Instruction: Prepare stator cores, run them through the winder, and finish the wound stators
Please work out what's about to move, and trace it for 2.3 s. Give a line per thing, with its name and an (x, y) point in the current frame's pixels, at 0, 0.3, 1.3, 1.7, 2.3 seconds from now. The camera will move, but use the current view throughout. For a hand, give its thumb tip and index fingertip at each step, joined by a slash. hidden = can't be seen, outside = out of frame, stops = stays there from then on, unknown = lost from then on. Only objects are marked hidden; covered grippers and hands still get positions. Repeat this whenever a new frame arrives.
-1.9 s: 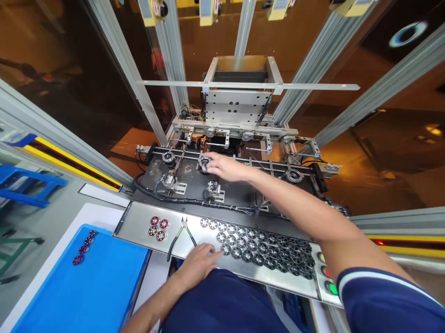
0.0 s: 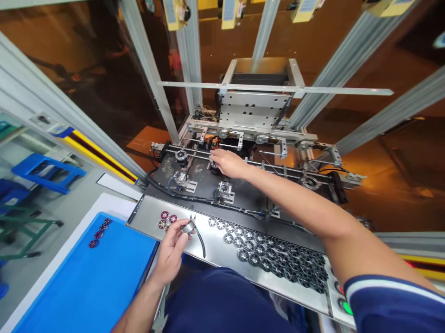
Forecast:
black stator core: (188, 227) (195, 248) (263, 171) (257, 172) (255, 172)
black stator core: (228, 238) (228, 238) (228, 238) (224, 241) (223, 246)
left hand: (186, 232)/(185, 221) (195, 255)/(190, 238) (221, 252)/(227, 244) (223, 249)/(223, 245) (223, 250)/(222, 246)
right hand: (214, 166)/(207, 164) (201, 256)/(184, 239) (260, 172)/(258, 178) (262, 172)/(259, 176) (251, 175)/(253, 173)

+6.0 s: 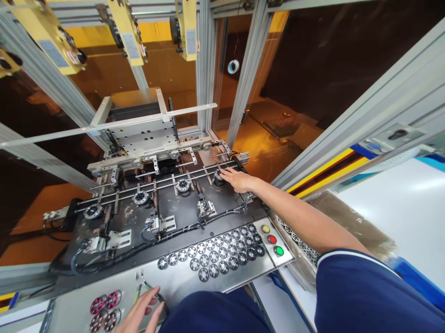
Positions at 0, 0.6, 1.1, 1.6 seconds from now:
right hand: (236, 185)/(219, 174) (205, 186)/(185, 185) (192, 187)/(180, 188) (157, 197)/(143, 200)

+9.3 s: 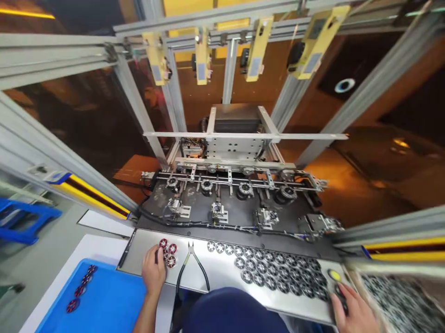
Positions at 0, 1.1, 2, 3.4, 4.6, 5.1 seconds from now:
left hand: (160, 249)/(160, 243) (161, 250)/(159, 244) (157, 252)/(157, 253) (157, 251)/(157, 247) (141, 235)/(138, 236) (171, 191)/(173, 182)
right hand: (331, 291)/(329, 283) (331, 294)/(331, 281) (330, 294)/(330, 282) (333, 308)/(330, 288) (171, 188)/(172, 187) (175, 178)/(178, 177)

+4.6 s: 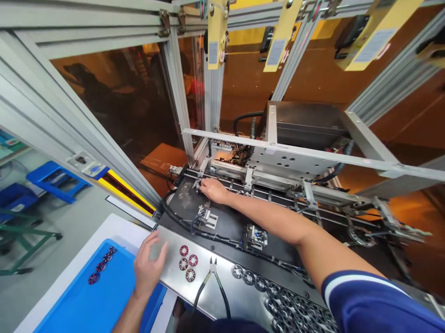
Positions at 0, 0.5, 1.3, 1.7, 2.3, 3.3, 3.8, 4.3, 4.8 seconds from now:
left hand: (165, 241)/(161, 239) (199, 194)/(202, 185) (198, 200)/(203, 185) (201, 193)/(200, 182) (238, 209)/(243, 195) (234, 214)/(244, 199) (284, 226)/(279, 210) (293, 233)/(299, 215) (293, 235)/(300, 217)
right hand: (200, 191)/(201, 190) (204, 180)/(207, 179) (226, 191)/(229, 190) (246, 206)/(244, 201) (244, 194)/(247, 192) (314, 213)/(314, 217) (300, 215)/(302, 213) (293, 199)/(296, 198) (312, 213)/(315, 214)

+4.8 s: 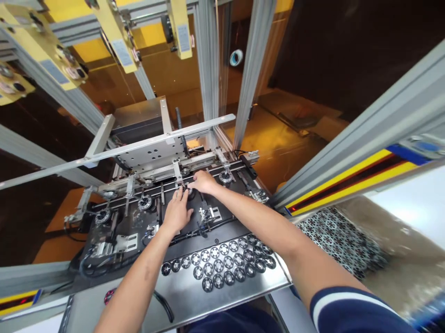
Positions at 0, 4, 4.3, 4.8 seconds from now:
left hand: (190, 206)/(189, 189) outside outside outside

